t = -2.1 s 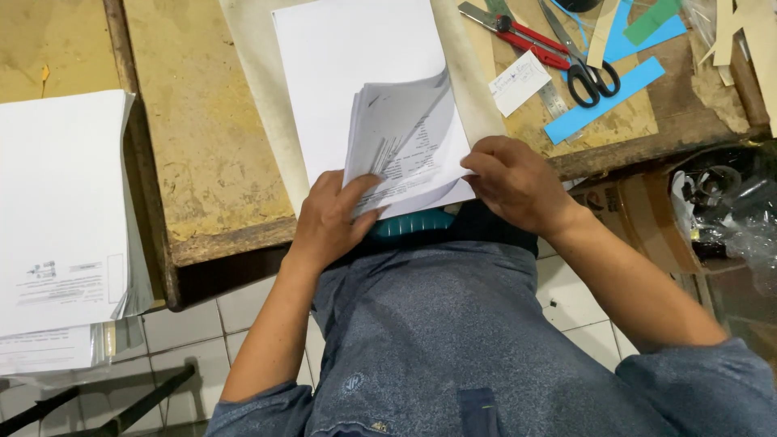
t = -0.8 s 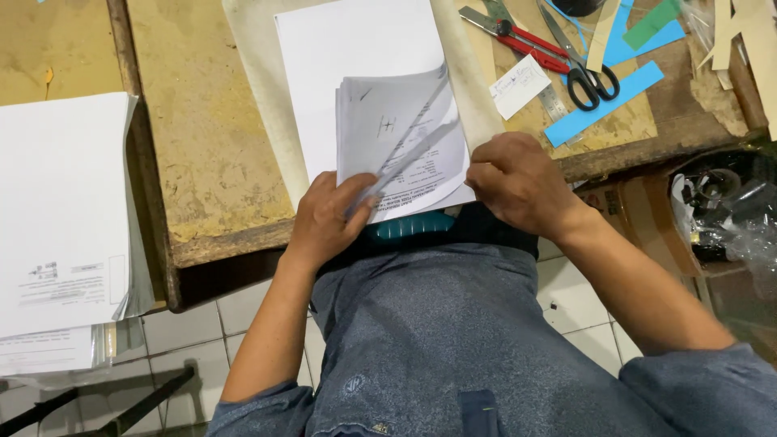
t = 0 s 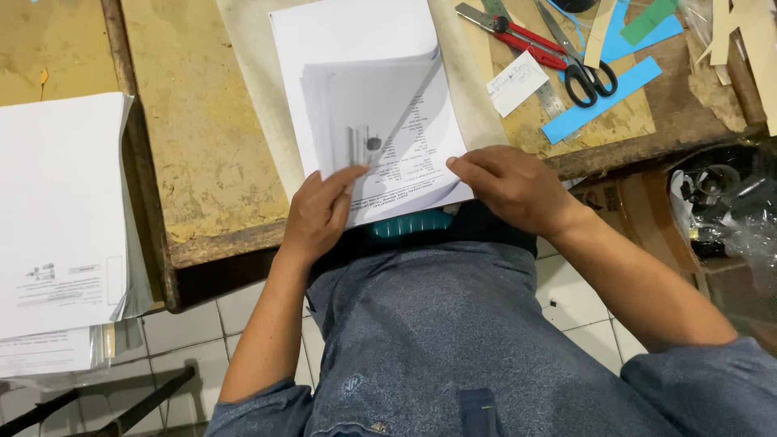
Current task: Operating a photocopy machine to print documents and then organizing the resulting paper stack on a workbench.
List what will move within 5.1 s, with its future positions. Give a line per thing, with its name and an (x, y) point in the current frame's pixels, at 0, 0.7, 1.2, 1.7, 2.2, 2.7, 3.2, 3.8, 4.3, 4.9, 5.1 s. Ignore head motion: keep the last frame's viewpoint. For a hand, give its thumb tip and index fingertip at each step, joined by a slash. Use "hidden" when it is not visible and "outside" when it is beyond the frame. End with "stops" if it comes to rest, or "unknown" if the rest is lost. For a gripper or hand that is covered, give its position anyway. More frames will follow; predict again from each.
left hand: (341, 188)/(354, 162) (343, 185)/(336, 146) (360, 197)/(369, 179) (384, 215)/(375, 180) (348, 188)/(352, 171) (335, 179)/(335, 154) (378, 212)/(376, 180) (336, 180)/(334, 156) (373, 211)/(370, 179) (342, 186)/(346, 166) (322, 174)/(312, 140)
right hand: (469, 175)/(453, 166) (466, 183)/(459, 174) (466, 180)/(465, 179) (462, 172)/(459, 169) (466, 188)/(442, 177) (472, 179)/(447, 169) (467, 170)/(455, 167) (468, 185)/(457, 176) (466, 177)/(460, 172) (460, 186)/(443, 173) (461, 182)/(445, 169)

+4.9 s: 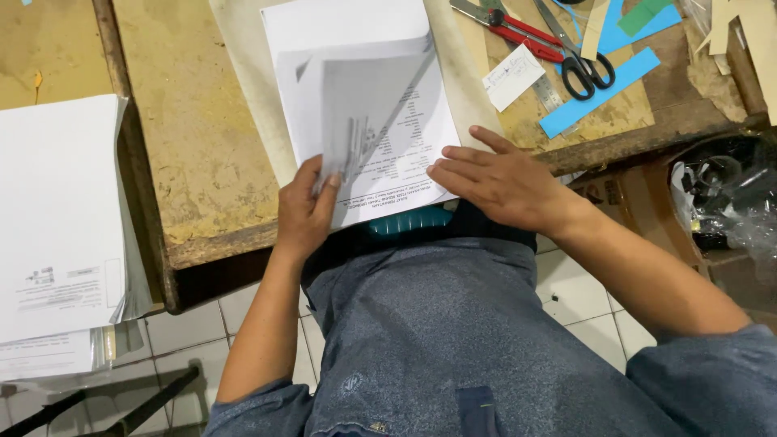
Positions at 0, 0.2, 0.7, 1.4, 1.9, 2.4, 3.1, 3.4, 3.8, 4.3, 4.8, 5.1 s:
left hand: (338, 184)/(341, 163) (317, 172)/(306, 137) (325, 180)/(338, 152) (375, 205)/(365, 174) (339, 184)/(341, 166) (366, 201)/(368, 176) (325, 175)/(326, 153) (352, 195)/(366, 174) (372, 208)/(367, 175) (336, 181)/(335, 157) (334, 186)/(353, 167) (379, 215)/(364, 175)
right hand: (456, 182)/(438, 169) (457, 178)/(440, 165) (461, 172)/(443, 161) (463, 159)/(437, 148) (465, 178)/(445, 161) (462, 176)/(450, 167) (466, 183)/(446, 170) (467, 178)/(446, 168) (456, 165)/(443, 157) (459, 183)/(436, 173) (469, 172)/(441, 161) (465, 158)/(439, 146)

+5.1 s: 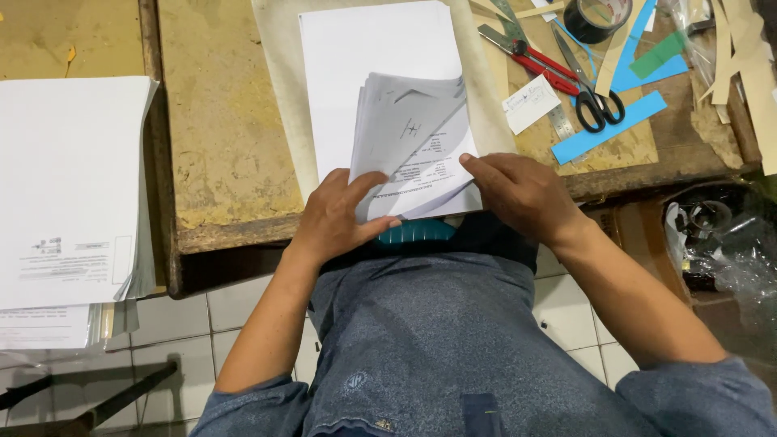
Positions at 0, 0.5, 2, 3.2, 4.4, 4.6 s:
left hand: (393, 219)/(384, 179) (374, 195)/(376, 176) (389, 218)/(386, 178) (351, 183)/(367, 162) (373, 189)/(371, 189) (353, 174)/(348, 156)
right hand: (484, 171)/(461, 157) (475, 185)/(472, 180) (481, 196)/(476, 187) (481, 202)/(472, 198) (478, 193)/(466, 178) (479, 195)/(469, 184)

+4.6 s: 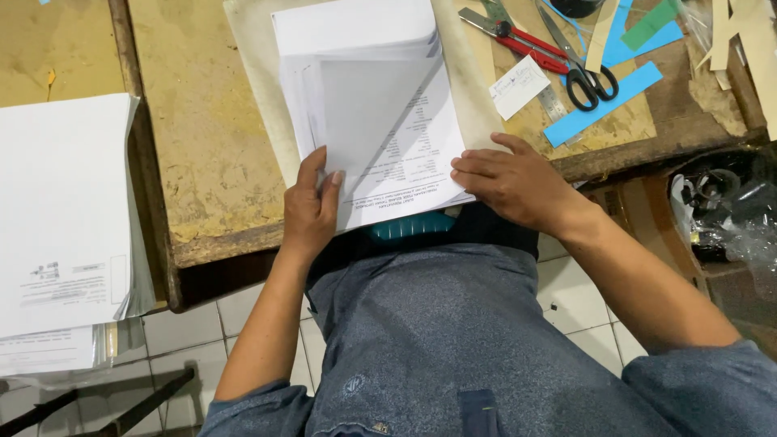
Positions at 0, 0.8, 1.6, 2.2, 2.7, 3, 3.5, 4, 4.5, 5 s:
left hand: (338, 176)/(332, 159) (365, 194)/(363, 186) (380, 221)/(372, 180) (381, 214)/(376, 181) (328, 176)/(331, 173) (346, 189)/(359, 167) (370, 204)/(371, 187) (379, 218)/(379, 187) (341, 184)/(344, 179) (334, 185)/(342, 153)
right hand: (468, 187)/(458, 177) (462, 181)/(464, 175) (467, 179)/(451, 174) (462, 175)/(456, 171) (468, 192)/(454, 174) (463, 185)/(455, 173) (465, 178)/(475, 164) (463, 179)/(453, 167) (461, 192)/(454, 171) (460, 179)/(454, 173)

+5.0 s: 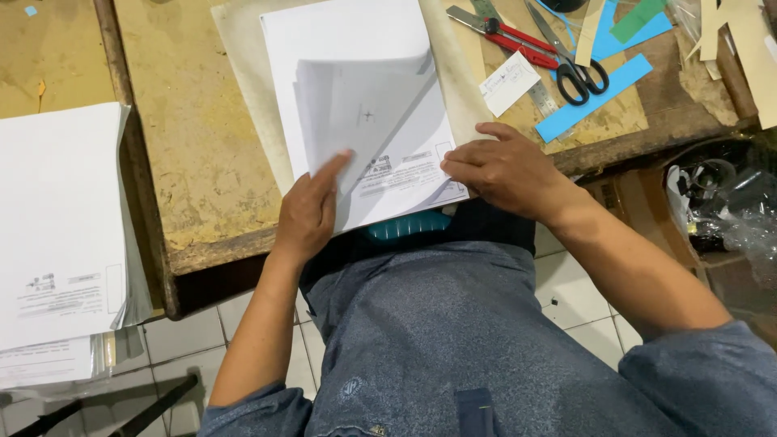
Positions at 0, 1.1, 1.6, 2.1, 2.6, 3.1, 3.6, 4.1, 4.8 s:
left hand: (329, 186)/(336, 153) (369, 205)/(374, 188) (332, 181)/(323, 142) (377, 218)/(369, 188) (334, 183)/(337, 175) (369, 211)/(364, 185) (336, 180)/(339, 178) (320, 173)/(322, 157) (377, 214)/(367, 178)
right hand: (455, 175)/(448, 170) (458, 172)/(467, 160) (456, 179)/(443, 166) (453, 166)/(447, 158) (462, 182)/(446, 165) (445, 154)/(436, 145) (460, 204)/(460, 189) (466, 184)/(454, 185) (455, 162)/(445, 160)

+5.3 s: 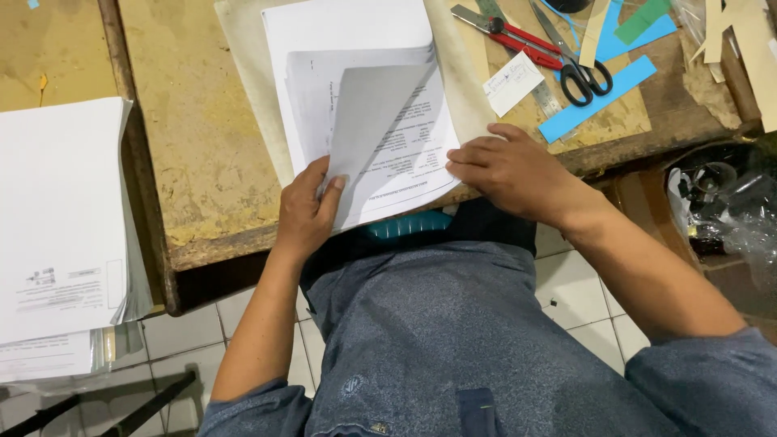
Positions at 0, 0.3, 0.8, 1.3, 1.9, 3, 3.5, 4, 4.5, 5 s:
stack of white printed paper sheets: (364, 107) (364, 107) (365, 106) (362, 106) (363, 106) (362, 108) (349, 104) (358, 107) (347, 107) (356, 106)
left hand: (341, 183)/(342, 162) (351, 190)/(360, 159) (371, 208)/(370, 185) (341, 183)/(359, 156) (372, 209)/(365, 189) (364, 211)/(353, 173) (307, 172)/(288, 147) (364, 206)/(356, 174) (308, 167)/(310, 159) (359, 199)/(361, 172)
right hand: (465, 177)/(455, 168) (459, 171)/(456, 167) (449, 156)/(461, 157) (459, 179)/(437, 170) (461, 174)/(449, 164) (443, 151)/(423, 137) (446, 149)/(428, 134) (440, 144)/(421, 128) (461, 181)/(441, 161) (448, 172)/(448, 164)

